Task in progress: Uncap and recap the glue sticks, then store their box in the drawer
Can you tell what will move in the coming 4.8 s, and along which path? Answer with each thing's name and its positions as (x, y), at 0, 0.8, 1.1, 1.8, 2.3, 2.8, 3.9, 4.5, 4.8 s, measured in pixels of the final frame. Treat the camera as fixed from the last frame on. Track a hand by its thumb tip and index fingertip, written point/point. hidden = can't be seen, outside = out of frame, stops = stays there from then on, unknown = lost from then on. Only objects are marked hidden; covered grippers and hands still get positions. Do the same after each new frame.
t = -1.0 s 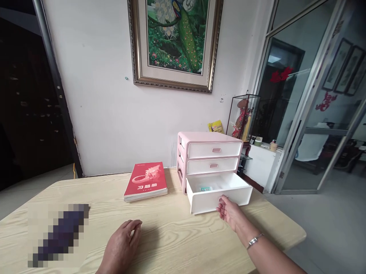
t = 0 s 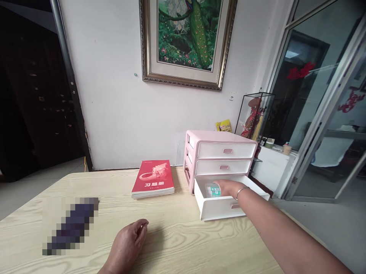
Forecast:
white bottom drawer with pink handle: (232, 201) (232, 201) (232, 201) (223, 188) (221, 185) stops
clear plastic box with hinged lid: (206, 209) (177, 253) (173, 252) (171, 244) (168, 238) (161, 231) (159, 226) (158, 233) (163, 248)
green and white glue stick: hidden (176, 244) (170, 245) (168, 236) (164, 231) (160, 226) hidden hidden (161, 243)
green and white glue stick: hidden (173, 272) (165, 270) (167, 251) (160, 245) (154, 243) hidden hidden (156, 273)
green and white glue stick: hidden outside (167, 273) (168, 259) (163, 251) (157, 246) hidden hidden outside
left hand: (146, 225)/(148, 225) outside/(164, 222) outside/(169, 229) (155, 265)/(166, 227) (160, 257)/(161, 219) (151, 250)/(155, 229) (157, 245)/(164, 225) (147, 248)/(159, 231) (150, 233)/(158, 219)

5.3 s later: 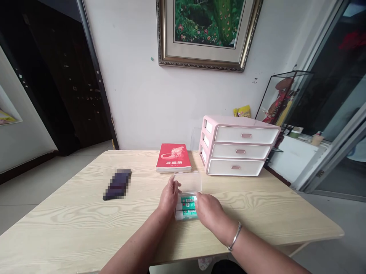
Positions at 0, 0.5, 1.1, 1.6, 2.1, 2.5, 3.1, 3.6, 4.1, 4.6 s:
clear plastic box with hinged lid: (188, 205) (191, 210) (191, 210) (191, 210) (191, 210) (196, 208) (221, 196) (225, 195) stops
green and white glue stick: (188, 199) (192, 199) (176, 196) (164, 186) (156, 192) (166, 199) (196, 199) (173, 182) (169, 175) (166, 173)
green and white glue stick: (188, 206) (188, 206) (189, 212) (188, 205) (161, 201) (171, 207) (203, 211) (182, 191) (168, 178) (164, 177)
green and white glue stick: (188, 214) (188, 214) (188, 214) (188, 214) (188, 214) (194, 216) (225, 198) (183, 185) (178, 177) (175, 178)
left hand: (176, 180)/(176, 173) (176, 191)/(170, 176) (180, 199)/(179, 194) (169, 188)/(166, 186) (167, 188)/(166, 191) (176, 195)/(177, 197) (207, 197)/(204, 200) (171, 184)/(173, 183) (171, 184)/(172, 177) (177, 182)/(178, 180)
right hand: (199, 201)/(194, 200) (199, 195)/(197, 191) (196, 209)/(192, 207) (200, 205)/(194, 203) (189, 213)/(185, 200) (200, 222)/(196, 212) (222, 203)/(227, 199) (186, 188)/(183, 182) (183, 175)/(180, 175) (182, 174)/(179, 181)

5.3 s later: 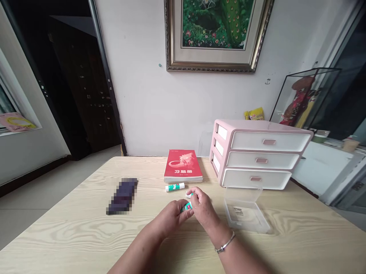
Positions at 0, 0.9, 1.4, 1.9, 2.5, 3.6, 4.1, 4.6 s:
green and white glue stick: (175, 187) (175, 187) (175, 187) (175, 187) (175, 187) (178, 187) (194, 195) (196, 200)
green and white glue stick: (186, 207) (182, 210) (181, 220) stops
green and white glue stick: (192, 195) (194, 195) (193, 191) (181, 193) (179, 196) stops
white glue stick cap: hidden hidden hidden (186, 190) hidden (196, 198) stops
white glue stick cap: hidden hidden hidden hidden hidden (183, 184) (200, 194) (200, 196)
left hand: (195, 211)/(189, 217) (185, 216)/(188, 208) (183, 196)/(184, 195) (186, 194)/(186, 187) (185, 199)/(183, 202) (176, 190)/(177, 186) (189, 199)/(192, 195) (201, 203)/(195, 208)
right hand: (193, 196)/(188, 196) (196, 197)/(197, 197) (195, 194)/(193, 190) (196, 188)/(190, 186) (209, 184)/(203, 182) (204, 187)/(199, 188) (203, 182)/(198, 190) (201, 190)/(196, 191)

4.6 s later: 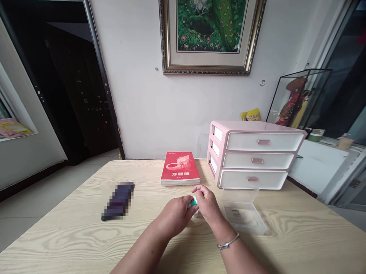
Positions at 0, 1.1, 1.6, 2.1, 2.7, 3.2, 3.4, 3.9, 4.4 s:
green and white glue stick: (192, 202) (171, 190) (168, 194) stops
white glue stick cap: (196, 199) (199, 195) (197, 221) stops
left hand: (197, 206)/(192, 211) (172, 191)/(173, 187) (164, 190)/(168, 188) (166, 199)/(169, 198) (170, 225)/(170, 231) (144, 239)/outside (121, 258)/outside unknown
right hand: (197, 192)/(193, 193) (202, 191)/(201, 190) (204, 187)/(202, 193) (203, 186)/(201, 193) (199, 223)/(199, 228) (214, 228)/outside (236, 236)/outside unknown

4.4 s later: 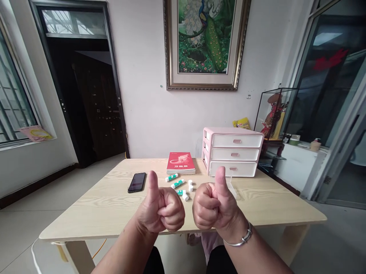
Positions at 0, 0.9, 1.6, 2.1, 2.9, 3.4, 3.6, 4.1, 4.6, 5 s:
green and white glue stick: (180, 193) hidden hidden (181, 192) (179, 184) (175, 180) (176, 181) (177, 181) (178, 181) (178, 184)
white glue stick cap: (186, 197) (186, 197) (186, 197) (186, 197) (186, 174) (187, 171) (189, 170) (188, 170) (182, 175) (180, 179)
left hand: (152, 172)/(159, 211) (152, 150)/(157, 194) (162, 153)/(165, 182) (179, 187)/(179, 186) (180, 182)/(181, 184) (176, 176)/(178, 177) (177, 178)/(179, 179) (179, 179)/(181, 178) (179, 181)/(181, 178) (179, 182)/(182, 183)
right hand: (221, 167)/(217, 202) (216, 148)/(218, 186) (206, 153)/(206, 179) (188, 184)/(192, 188) (186, 173)/(183, 174) (188, 170)/(186, 171) (191, 168)/(189, 170) (189, 169)/(187, 170) (183, 174)/(182, 173) (182, 178)/(181, 176)

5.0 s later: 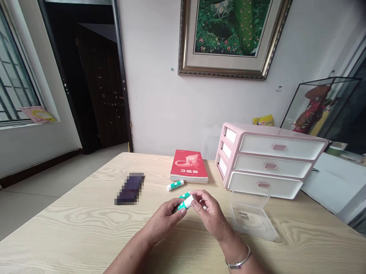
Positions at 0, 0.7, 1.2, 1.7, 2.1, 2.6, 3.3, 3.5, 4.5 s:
green and white glue stick: (184, 205) (185, 208) (185, 207) (184, 207) (184, 209) (173, 205) (181, 208) (205, 202) (252, 216)
white glue stick cap: (189, 201) (189, 206) (189, 204) (188, 204) (188, 206) (185, 205) (182, 204) (204, 197) (240, 211)
left hand: (187, 208)/(190, 205) (188, 213)/(189, 214) (186, 214)/(188, 207) (186, 213)/(189, 207) (186, 215)/(190, 204) (183, 200)/(174, 216) (181, 200)/(187, 214) (180, 201)/(189, 204) (179, 202)/(181, 199)
right hand: (193, 201)/(191, 194) (191, 200)/(189, 201) (189, 199)/(186, 206) (188, 202)/(185, 202) (189, 200)/(188, 204) (193, 200)/(187, 202) (178, 214)/(176, 202) (204, 204)/(201, 193) (213, 210)/(210, 207)

